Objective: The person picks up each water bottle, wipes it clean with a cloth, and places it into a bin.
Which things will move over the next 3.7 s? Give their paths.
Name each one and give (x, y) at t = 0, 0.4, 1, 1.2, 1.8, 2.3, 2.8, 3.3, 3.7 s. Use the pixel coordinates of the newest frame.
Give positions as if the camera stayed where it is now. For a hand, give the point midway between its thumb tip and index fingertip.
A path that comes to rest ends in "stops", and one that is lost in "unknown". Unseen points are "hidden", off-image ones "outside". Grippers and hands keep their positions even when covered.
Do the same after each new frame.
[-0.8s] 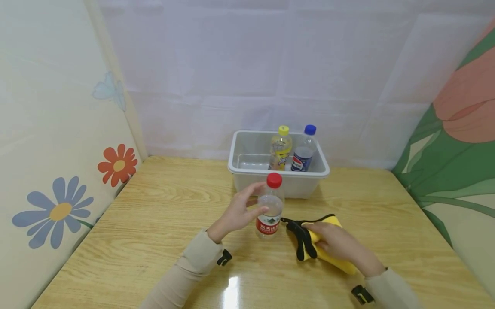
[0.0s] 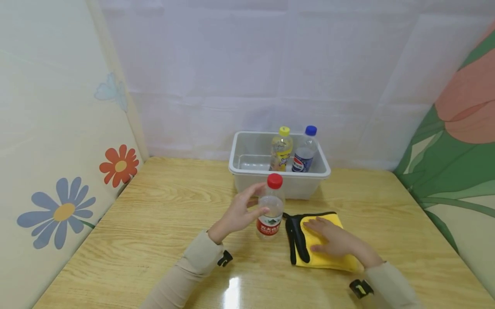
clear water bottle with red cap: (271, 208) (271, 208) (270, 208) (271, 208) (272, 207) (270, 196) (268, 176) (263, 148) (258, 131)
left hand: (272, 199) (273, 198) (272, 198) (272, 198) (273, 197) (271, 186) (267, 165) (261, 133) (258, 116)
right hand: (312, 238) (318, 210) (334, 178) (334, 175) stops

